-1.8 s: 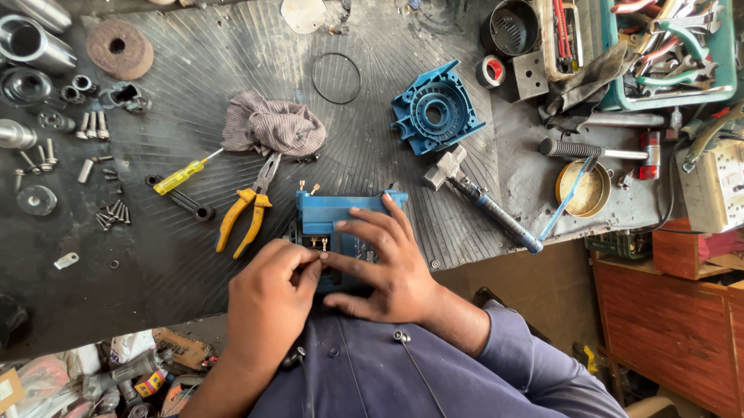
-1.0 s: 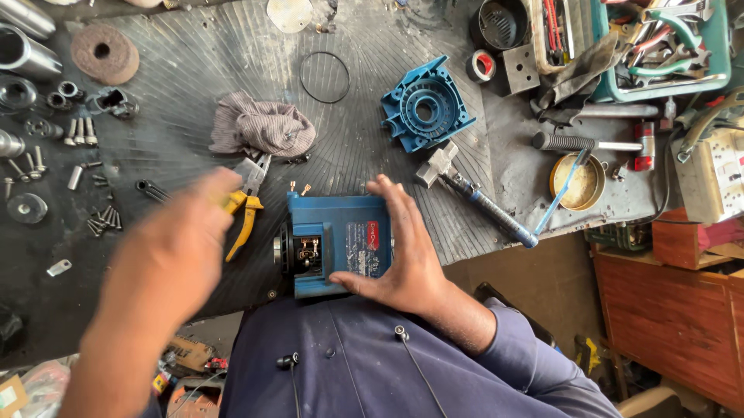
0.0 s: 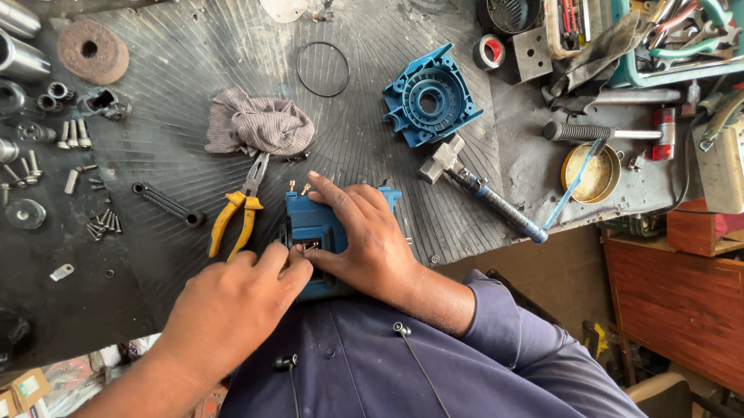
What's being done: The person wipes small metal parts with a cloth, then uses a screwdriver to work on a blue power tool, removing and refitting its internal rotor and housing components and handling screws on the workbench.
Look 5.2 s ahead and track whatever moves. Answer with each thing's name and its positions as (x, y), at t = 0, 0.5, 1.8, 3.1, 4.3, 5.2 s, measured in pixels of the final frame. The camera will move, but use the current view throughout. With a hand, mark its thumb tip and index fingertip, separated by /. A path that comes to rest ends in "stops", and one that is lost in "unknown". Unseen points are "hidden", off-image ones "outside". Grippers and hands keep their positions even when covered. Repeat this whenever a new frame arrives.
blue power tool motor housing: (337, 242) (338, 245) (335, 244) (336, 215) (365, 252) (360, 256)
yellow-handled screwdriver: hidden hidden (301, 313) (248, 264) (268, 275) (330, 271)
left hand: (279, 281)/(293, 258) (268, 267)/(280, 245) (318, 294)/(313, 271) (303, 262)/(276, 223) (296, 257)/(290, 238) (350, 266)/(335, 263)
right hand: (304, 256)/(317, 172) (309, 276)/(314, 189) (348, 298)/(322, 263) (367, 265)/(370, 211) (380, 226)/(387, 203) (350, 247)/(352, 235)

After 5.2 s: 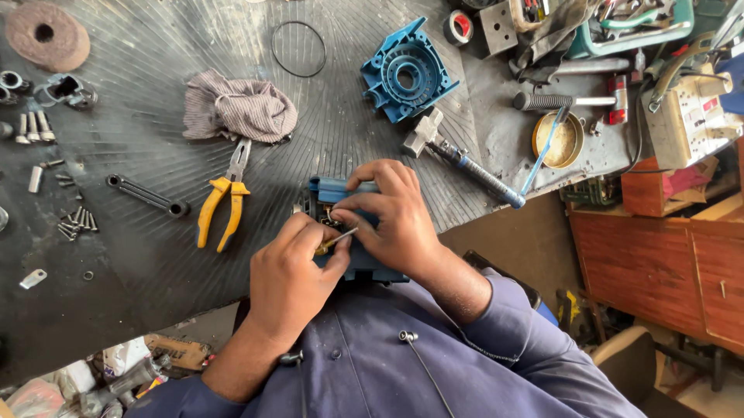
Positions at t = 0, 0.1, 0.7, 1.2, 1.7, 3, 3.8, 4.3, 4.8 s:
yellow-handled screwdriver: (329, 243) (326, 241) (306, 237) (312, 241) (310, 241) (307, 243) (303, 244) (297, 223) (299, 219)
left hand: (345, 240)/(331, 238) (344, 239)/(328, 239) (318, 236)/(334, 217) (319, 231)/(337, 219) (317, 236)/(334, 223) (317, 235)/(333, 223) (309, 239)/(332, 223) (309, 235)/(300, 214) (295, 233)/(318, 213)
right hand: (344, 222)/(345, 209) (342, 221)/(344, 206) (343, 255)/(344, 231) (341, 243)/(350, 243) (339, 246)/(349, 246) (336, 241)/(348, 240) (337, 239)/(349, 244) (332, 236)/(346, 234) (326, 225)/(364, 177)

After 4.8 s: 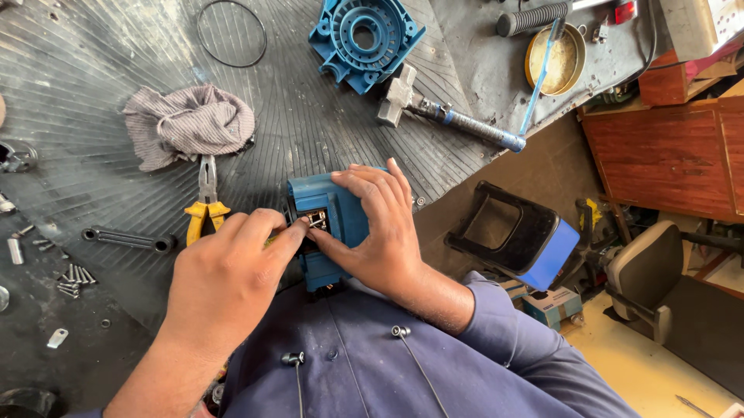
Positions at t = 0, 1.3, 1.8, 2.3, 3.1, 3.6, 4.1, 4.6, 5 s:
blue power tool motor housing: (339, 226) (338, 227) (347, 221) (352, 213) (336, 219) (338, 218) (338, 224) stops
yellow-handled screwdriver: (282, 236) (231, 254) (227, 270) (159, 269) (143, 286) stops
left hand: (282, 251)/(300, 224) (248, 243)/(240, 240) (243, 261)/(234, 251) (176, 292)/(146, 258) (323, 292)/(311, 282) (331, 274)/(325, 273) (324, 276)/(318, 278) (320, 272)/(317, 263) (254, 306)/(257, 296)
right hand: (314, 230)/(339, 174) (339, 239)/(331, 151) (342, 228)/(318, 159) (347, 221)/(328, 149) (335, 227)/(332, 168) (326, 223)/(322, 170) (344, 276)/(321, 222) (377, 256)/(354, 211) (386, 78)/(369, 42)

